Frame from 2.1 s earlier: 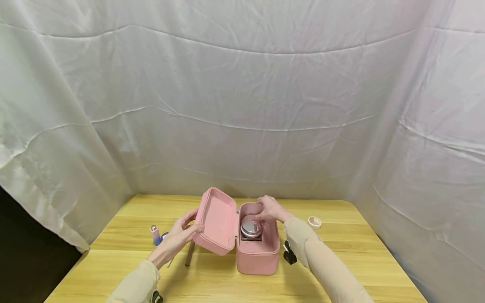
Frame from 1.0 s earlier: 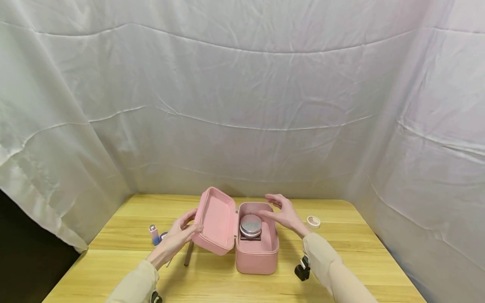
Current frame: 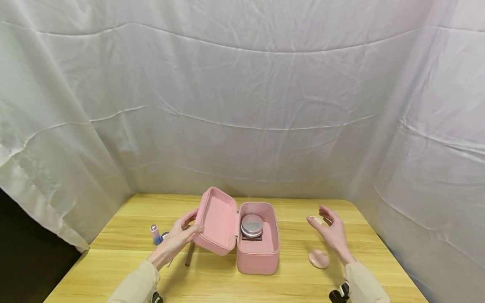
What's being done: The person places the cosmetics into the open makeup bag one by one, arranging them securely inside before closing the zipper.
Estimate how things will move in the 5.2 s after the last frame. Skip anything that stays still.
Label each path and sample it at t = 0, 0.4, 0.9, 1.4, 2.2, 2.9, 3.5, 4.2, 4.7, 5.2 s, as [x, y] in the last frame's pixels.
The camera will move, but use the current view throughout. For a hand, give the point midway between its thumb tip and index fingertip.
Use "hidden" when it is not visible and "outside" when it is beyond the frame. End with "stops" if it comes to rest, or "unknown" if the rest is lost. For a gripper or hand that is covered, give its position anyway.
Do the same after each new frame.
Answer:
small white cosmetic jar: [314, 221] [314, 221] [314, 221] [314, 221] [315, 223] [316, 226] [318, 225] [316, 220] [312, 214] [302, 207]
right hand: [315, 211] [326, 215] [326, 220] [320, 220] [316, 228] [317, 225] [319, 224] [316, 219] [311, 212] [302, 205]

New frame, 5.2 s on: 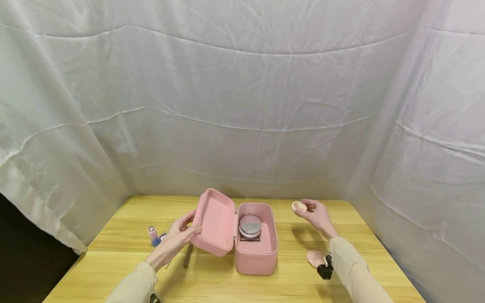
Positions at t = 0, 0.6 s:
small white cosmetic jar: [299, 207] [285, 201]
right hand: [299, 206] [285, 200]

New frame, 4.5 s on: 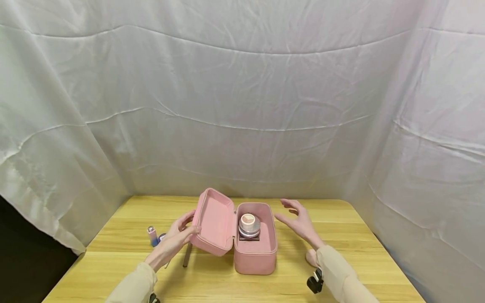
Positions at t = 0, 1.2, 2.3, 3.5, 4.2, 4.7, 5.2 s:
round pink powder puff: [313, 258] [313, 258] [316, 257] [316, 250] [309, 227] [301, 216] [291, 209]
right hand: [279, 207] [319, 247] [317, 260] [315, 250] [309, 226] [300, 215] [291, 210]

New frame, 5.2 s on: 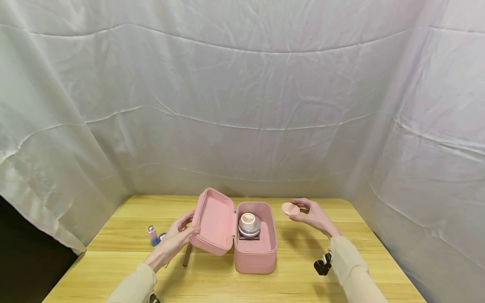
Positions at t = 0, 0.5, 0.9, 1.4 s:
round pink powder puff: [291, 209] [279, 207] [267, 207] [258, 209]
right hand: [291, 209] [279, 207] [268, 207] [260, 210]

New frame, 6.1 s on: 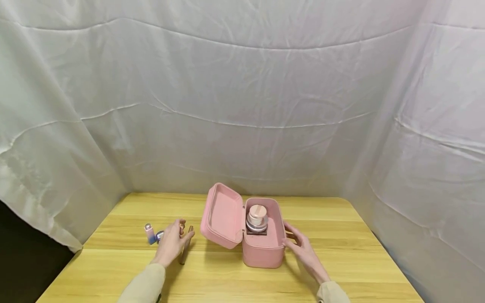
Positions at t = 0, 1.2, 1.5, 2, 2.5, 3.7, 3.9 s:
slim gold cosmetic pen: [186, 246] [186, 245] [187, 239] [186, 227] [183, 220] [213, 190] [226, 188]
left hand: [191, 227] [187, 236] [187, 230] [185, 220] [181, 211] [217, 179] [232, 176]

